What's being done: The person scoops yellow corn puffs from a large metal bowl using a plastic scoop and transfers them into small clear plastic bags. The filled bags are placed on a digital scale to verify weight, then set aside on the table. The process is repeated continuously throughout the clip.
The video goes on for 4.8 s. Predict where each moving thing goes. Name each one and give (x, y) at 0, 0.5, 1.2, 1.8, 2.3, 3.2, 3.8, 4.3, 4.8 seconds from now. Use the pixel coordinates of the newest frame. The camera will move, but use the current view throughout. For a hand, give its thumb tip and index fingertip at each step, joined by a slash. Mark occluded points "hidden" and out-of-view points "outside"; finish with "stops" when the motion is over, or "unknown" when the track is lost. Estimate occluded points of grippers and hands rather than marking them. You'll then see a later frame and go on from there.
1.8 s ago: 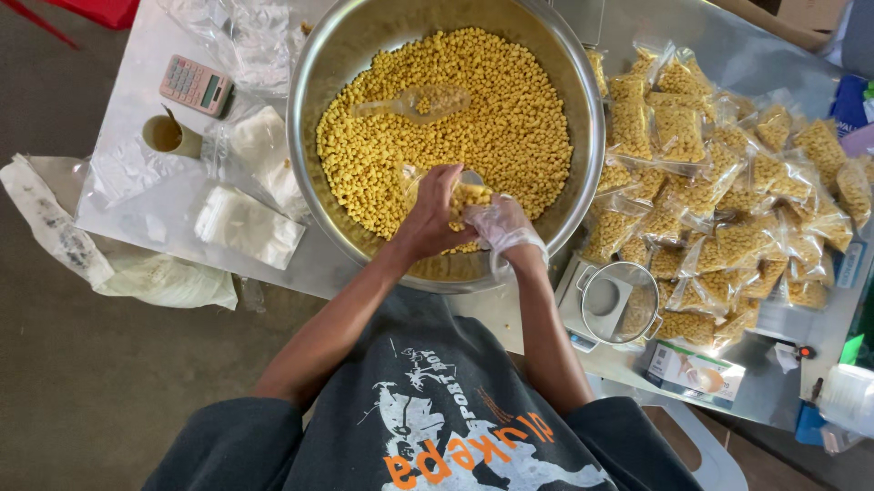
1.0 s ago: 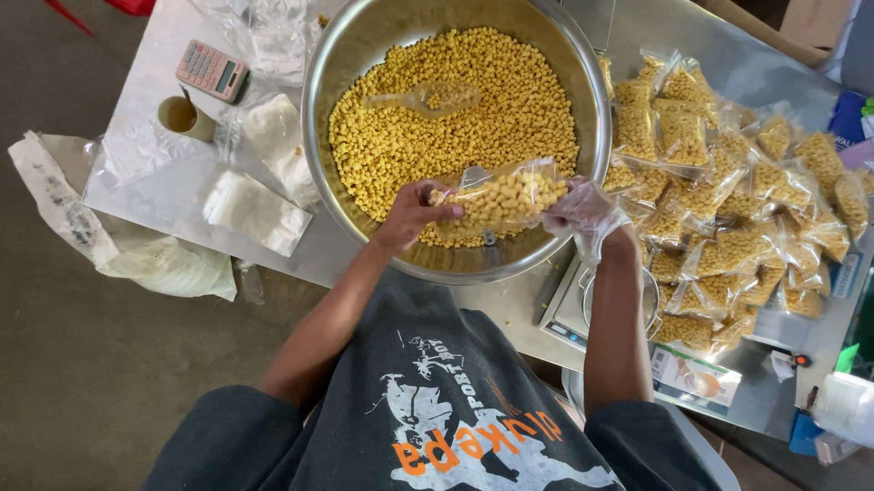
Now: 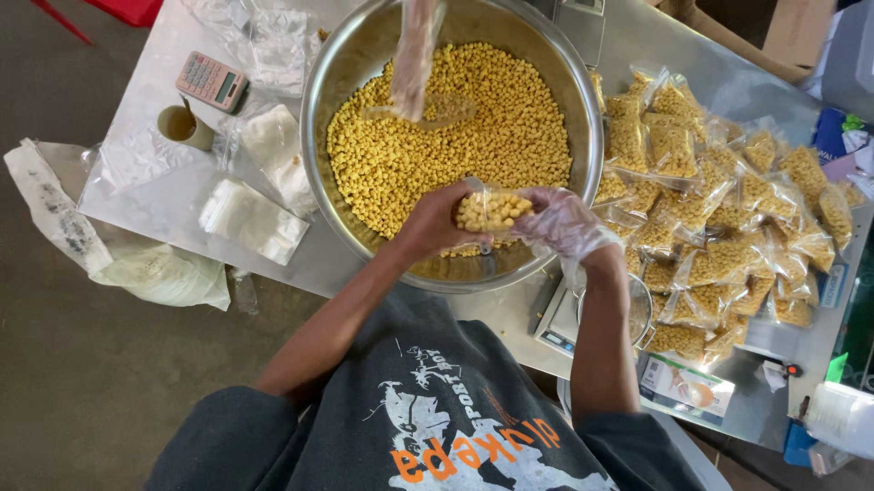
small clear plastic bag for corn puffs: (492, 211) (484, 229) (469, 228) (487, 207) (427, 241) (478, 215) (513, 251) (618, 307) (612, 307)
left hand: (493, 247)/(491, 194) (488, 247)/(484, 225) (483, 247)/(486, 216) (485, 245)/(480, 197) (461, 239)/(456, 200) (486, 241)/(479, 193) (512, 277)/(524, 217) (515, 282)/(512, 236) (485, 263)/(479, 254)
right hand: (516, 227)/(510, 210) (510, 212)/(505, 204) (498, 224)/(496, 219) (518, 219)/(519, 212) (489, 208)/(478, 206) (497, 213)/(517, 175) (548, 263)/(544, 256) (627, 329)/(622, 313) (608, 359)/(628, 363)

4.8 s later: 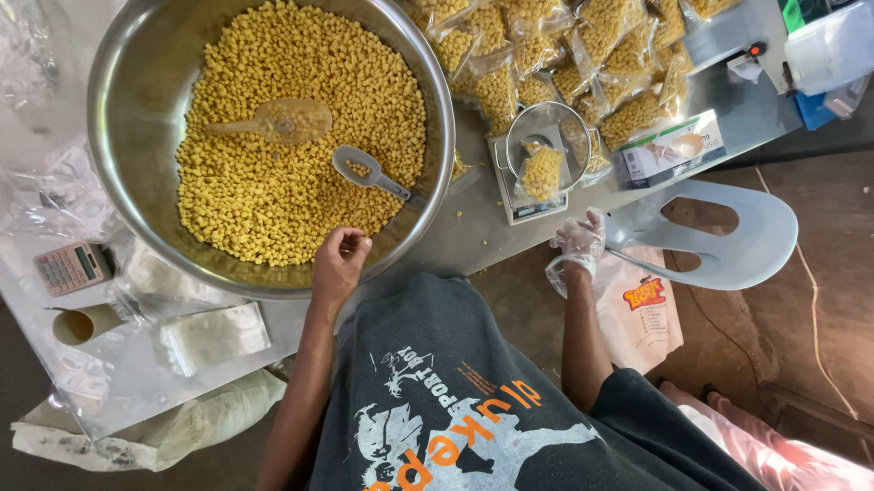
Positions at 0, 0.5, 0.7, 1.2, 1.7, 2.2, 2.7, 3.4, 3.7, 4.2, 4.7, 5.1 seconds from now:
small clear plastic bag for corn puffs: (542, 172) (542, 172) (542, 172) (543, 171) (475, 152) (273, 212) (235, 220) (231, 226) (264, 222) (319, 231) (304, 245) (299, 258)
left hand: (370, 239)/(362, 235) (343, 236)/(336, 232) (337, 244)/(327, 235) (348, 251)/(339, 239) (369, 219)/(381, 217) (255, 214)/(258, 202) (218, 222)/(221, 208) (199, 230)/(206, 220) (226, 241)/(242, 229) (282, 229)/(304, 226) (274, 239)/(311, 238) (295, 265)/(277, 242)
right hand: (567, 219)/(589, 208) (558, 218)/(578, 203) (559, 218)/(578, 203) (547, 203)/(561, 192) (522, 171)/(512, 157) (337, 237)/(337, 195) (290, 245)/(282, 202) (298, 226)/(299, 207) (309, 221)/(299, 180) (307, 246)/(273, 224) (319, 230)/(308, 212) (308, 239)/(305, 230)

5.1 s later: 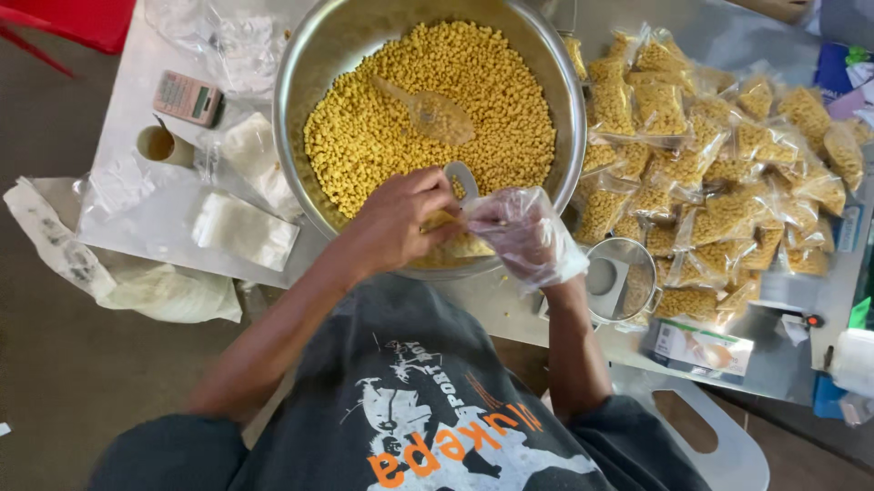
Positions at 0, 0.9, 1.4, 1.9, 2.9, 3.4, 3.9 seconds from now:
small clear plastic bag for corn puffs: (457, 235) (469, 246) (473, 244) (478, 248) (476, 239) (477, 248) (497, 253)
left hand: (461, 239)/(458, 213) (475, 248)/(473, 237) (474, 257)/(477, 244) (479, 271)/(477, 256) (485, 248)/(485, 239) (486, 262)/(486, 254) (487, 237)/(481, 213)
right hand: (477, 225)/(479, 217) (490, 248)/(500, 242) (487, 257)/(489, 249) (488, 268)/(493, 261) (504, 250)/(506, 242) (493, 257)/(494, 248) (540, 256)/(541, 251)

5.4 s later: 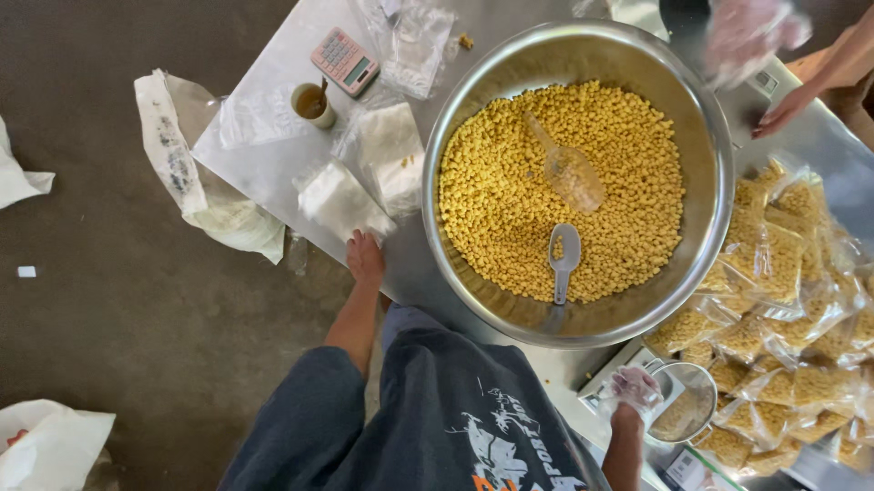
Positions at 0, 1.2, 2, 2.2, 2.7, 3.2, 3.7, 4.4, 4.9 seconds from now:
small clear plastic bag for corn puffs: (344, 205) (518, 294) (486, 262) (481, 263) (504, 274) (507, 260) (548, 213) (504, 234) (487, 263)
left hand: (370, 243)/(370, 237) (490, 302)/(495, 306) (529, 339)/(516, 331) (529, 340)/(513, 334) (534, 332)/(524, 325) (540, 310)/(523, 308) (576, 336)/(550, 310) (524, 341)/(501, 286) (522, 303)/(528, 255)
right hand: (630, 359)/(635, 357) (604, 329)/(593, 320) (539, 331)/(528, 328) (544, 332)/(536, 334) (545, 324)/(531, 337) (546, 325)/(552, 315) (543, 324)/(572, 286) (540, 339)/(557, 278) (600, 323)/(565, 268)

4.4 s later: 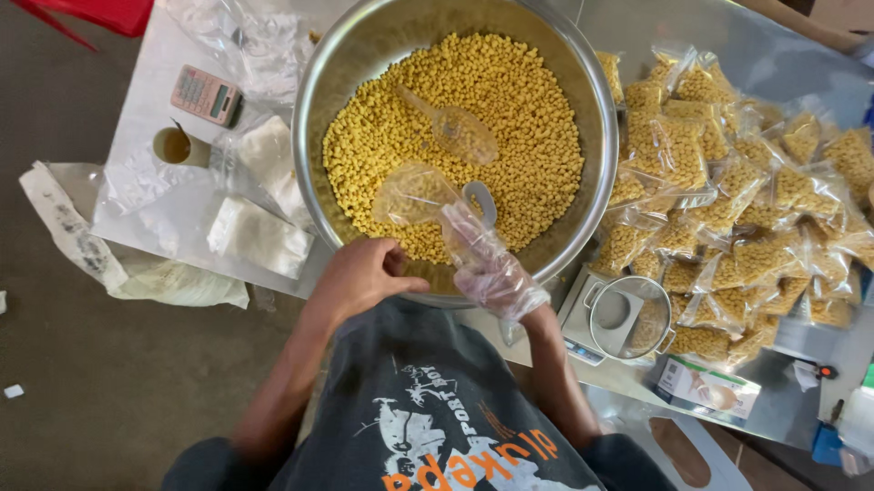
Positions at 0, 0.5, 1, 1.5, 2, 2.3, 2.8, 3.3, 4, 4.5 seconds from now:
gray plastic scoop: (479, 203) (479, 203) (497, 194) (416, 189) (473, 184) (492, 187) (495, 175) (502, 164) (415, 213) (470, 196)
small clear plastic bag for corn puffs: (421, 196) (422, 224) (371, 205) (361, 216) (408, 191) (403, 191) (426, 184) (452, 178) (359, 192) (389, 201)
left hand: (439, 286)/(412, 244) (440, 253)/(427, 205) (399, 226)/(368, 182) (381, 237)/(349, 196) (420, 219)/(398, 164) (449, 226)/(442, 163) (468, 217)/(457, 154) (474, 209)/(457, 152) (386, 207)/(338, 160) (408, 220)/(378, 169)
right hand: (458, 279)/(449, 216) (506, 245)/(469, 206) (517, 203)/(524, 208) (419, 199)/(414, 176) (503, 203)/(499, 170) (528, 201)/(521, 170) (531, 167)/(530, 164) (531, 167)/(520, 152) (429, 220)/(421, 207) (499, 217)/(495, 187)

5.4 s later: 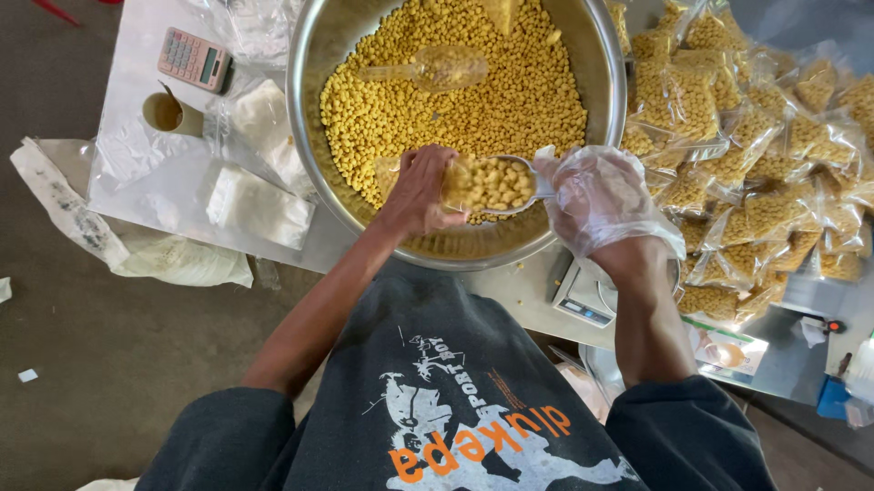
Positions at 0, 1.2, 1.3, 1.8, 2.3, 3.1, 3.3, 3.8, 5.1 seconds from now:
gray plastic scoop: (505, 184) (510, 200) (507, 207) (520, 188) (527, 193) (512, 197) (495, 206) stops
small clear plastic bag for corn puffs: (440, 184) (436, 149) (435, 172) (439, 181) (449, 182) (452, 182) (463, 195) (495, 225) (634, 288)
left hand: (465, 219)/(457, 156) (468, 189)/(427, 130) (465, 191)/(425, 132) (460, 212)/(446, 155) (466, 215)/(453, 156) (481, 210)/(442, 146) (489, 222)/(461, 157) (515, 265)/(514, 193) (485, 249)/(486, 223)
right hand: (556, 195)/(545, 169) (542, 232)/(543, 206) (543, 230)/(545, 203) (561, 219)/(564, 184) (572, 226)/(571, 189) (534, 221)/(543, 208) (527, 203)/(524, 189) (520, 246)/(513, 218) (628, 340)/(624, 330)

